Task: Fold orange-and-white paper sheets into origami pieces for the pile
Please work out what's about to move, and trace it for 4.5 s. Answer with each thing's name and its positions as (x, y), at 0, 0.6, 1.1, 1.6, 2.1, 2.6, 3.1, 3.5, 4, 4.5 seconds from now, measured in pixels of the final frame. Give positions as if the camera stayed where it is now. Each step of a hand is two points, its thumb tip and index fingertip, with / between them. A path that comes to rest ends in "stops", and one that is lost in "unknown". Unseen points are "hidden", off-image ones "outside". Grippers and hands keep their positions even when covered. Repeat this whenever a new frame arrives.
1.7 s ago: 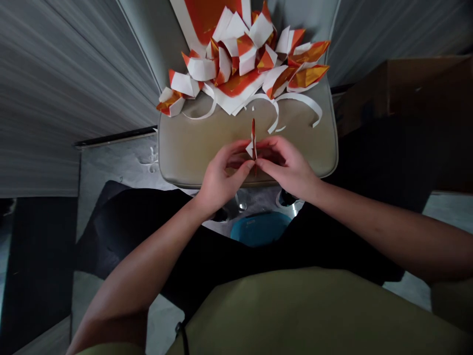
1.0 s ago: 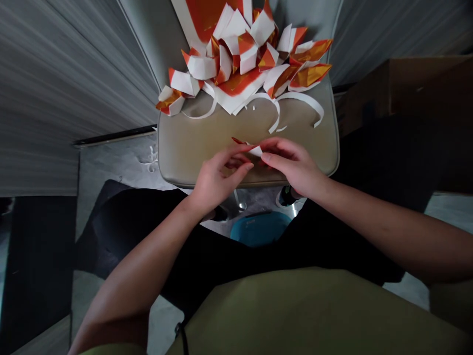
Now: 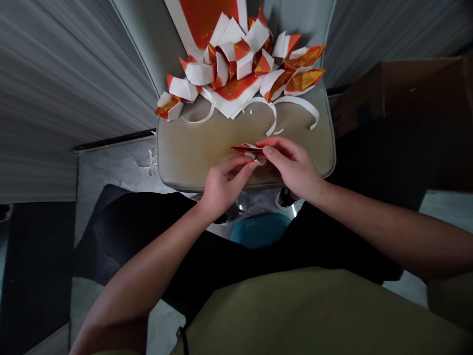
orange-and-white folded paper ingot: (252, 152) (251, 152) (257, 152) (264, 149) (258, 155) (258, 157) (259, 158) stops
left hand: (255, 163)/(257, 163) (254, 160)/(248, 162) (253, 158)/(251, 155) (258, 164)/(262, 147) (246, 165)/(256, 154) (253, 167)/(262, 154) (254, 171)/(265, 161) (253, 173)/(265, 166) (253, 172)/(260, 167) (255, 172)/(260, 169)
right hand: (260, 146)/(255, 148) (260, 152)/(254, 147) (255, 157)/(253, 148) (261, 153)/(259, 145) (257, 153)/(250, 150) (260, 155)/(253, 153) (263, 157)/(253, 153) (262, 159)/(250, 156) (263, 161)/(251, 162) (267, 157)/(258, 155)

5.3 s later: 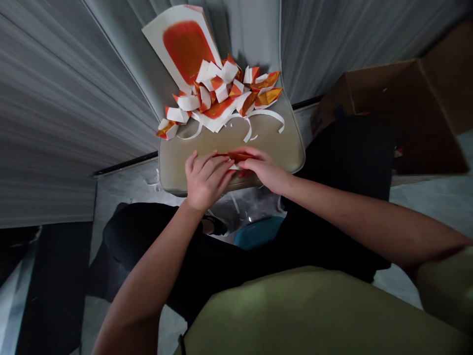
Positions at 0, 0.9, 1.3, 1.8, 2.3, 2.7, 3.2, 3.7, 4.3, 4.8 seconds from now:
right hand: (237, 164)/(228, 155) (235, 158)/(231, 159) (234, 154)/(227, 157) (234, 154)/(227, 158) (234, 154)/(229, 161) (232, 155)/(228, 160) (232, 156)/(228, 162) (233, 155)/(232, 163) (232, 160)/(230, 163) (233, 164)/(231, 165)

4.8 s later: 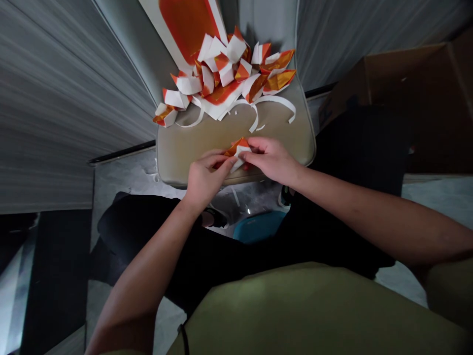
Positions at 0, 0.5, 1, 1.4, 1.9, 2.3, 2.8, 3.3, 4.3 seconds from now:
orange-and-white folded paper ingot: (239, 152) (239, 158) (244, 159) (247, 156) (258, 144) (256, 127) (255, 122) (245, 132) (243, 152)
left hand: (237, 157)/(234, 161) (235, 156)/(234, 159) (238, 159)/(239, 161) (243, 157)/(236, 170) (248, 146)/(246, 156) (258, 128)/(257, 148) (249, 111)/(248, 144) (245, 133)/(246, 155) (237, 146)/(238, 155)
right hand: (238, 155)/(236, 156) (238, 157)/(240, 160) (238, 156)/(239, 160) (245, 148)/(244, 149) (257, 142)/(260, 148) (257, 127)/(263, 130) (257, 121)/(261, 126) (246, 126)/(252, 135) (242, 151)/(247, 158)

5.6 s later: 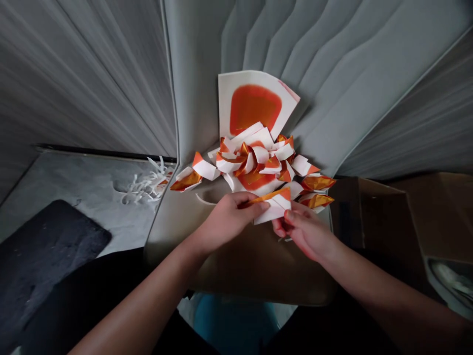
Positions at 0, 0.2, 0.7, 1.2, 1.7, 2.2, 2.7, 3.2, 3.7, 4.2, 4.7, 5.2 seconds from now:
orange-and-white folded paper ingot: (272, 205) (267, 199) (269, 198) (267, 202) (276, 208) (275, 211) (282, 215) (278, 212) (281, 213) (279, 223) (302, 275) (303, 234)
left hand: (268, 204)/(262, 214) (265, 198)/(259, 200) (271, 212)/(264, 191) (265, 215)/(260, 191) (267, 224)/(263, 196) (265, 223)/(264, 198) (261, 223)/(280, 200) (262, 224)/(272, 200) (267, 225)/(284, 207) (266, 231)/(288, 208) (280, 261)/(322, 265) (271, 230)/(275, 195)
right hand: (281, 212)/(277, 220) (274, 212)/(276, 220) (275, 206)/(274, 209) (272, 211)/(271, 214) (271, 219)/(266, 220) (273, 222)/(271, 230) (269, 221)/(271, 229) (278, 215)/(281, 227) (276, 220)/(275, 222) (278, 229)/(278, 225) (285, 241)/(275, 265) (305, 224)/(290, 230)

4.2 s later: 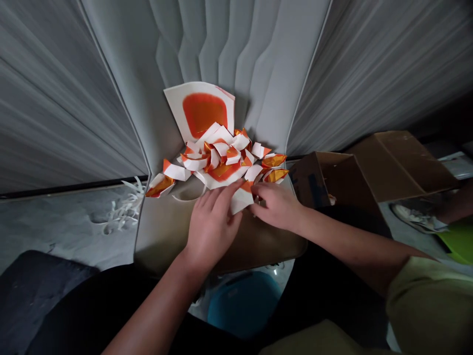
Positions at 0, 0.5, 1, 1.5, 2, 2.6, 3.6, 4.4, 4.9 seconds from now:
orange-and-white folded paper ingot: (242, 197) (257, 225) (252, 196) (242, 206) (240, 205) (236, 203) (233, 201) (234, 199) (233, 197)
left hand: (232, 206)/(241, 182) (242, 222)/(265, 212) (235, 203)/(227, 173) (248, 199)/(240, 191) (240, 199)/(235, 191) (232, 193)/(231, 188) (234, 200)/(233, 185) (235, 202)/(233, 185) (232, 206)/(230, 184)
right hand: (244, 204)/(245, 201) (244, 207)/(241, 228) (255, 190)/(249, 199) (245, 209)/(239, 201) (240, 208)/(237, 202) (236, 213)/(235, 202) (236, 219)/(230, 200) stops

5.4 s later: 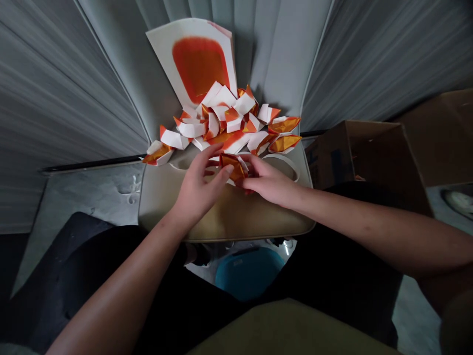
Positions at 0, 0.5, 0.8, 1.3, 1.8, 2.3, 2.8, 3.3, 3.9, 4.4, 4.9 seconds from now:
orange-and-white folded paper ingot: (234, 169) (229, 172) (226, 173) (251, 118) (262, 83) stops
large white paper sheets with orange patch: (200, 68) (200, 68) (200, 68) (200, 68) (200, 68) (200, 68) (200, 68) (195, 66) (190, 64) (197, 62) (191, 59)
left hand: (229, 167)/(224, 146) (214, 160)/(218, 156) (211, 157)/(217, 157) (198, 146)/(205, 147) (194, 151)/(198, 149) (176, 131)/(174, 123) (223, 79)/(217, 73) unknown
right hand: (238, 186)/(230, 162) (232, 180)/(228, 162) (229, 181)/(224, 167) (252, 132)/(250, 122) (271, 89)/(280, 57) (284, 82)/(283, 63) (286, 80)/(278, 67) (287, 76)/(279, 61) (284, 78)/(278, 65) stops

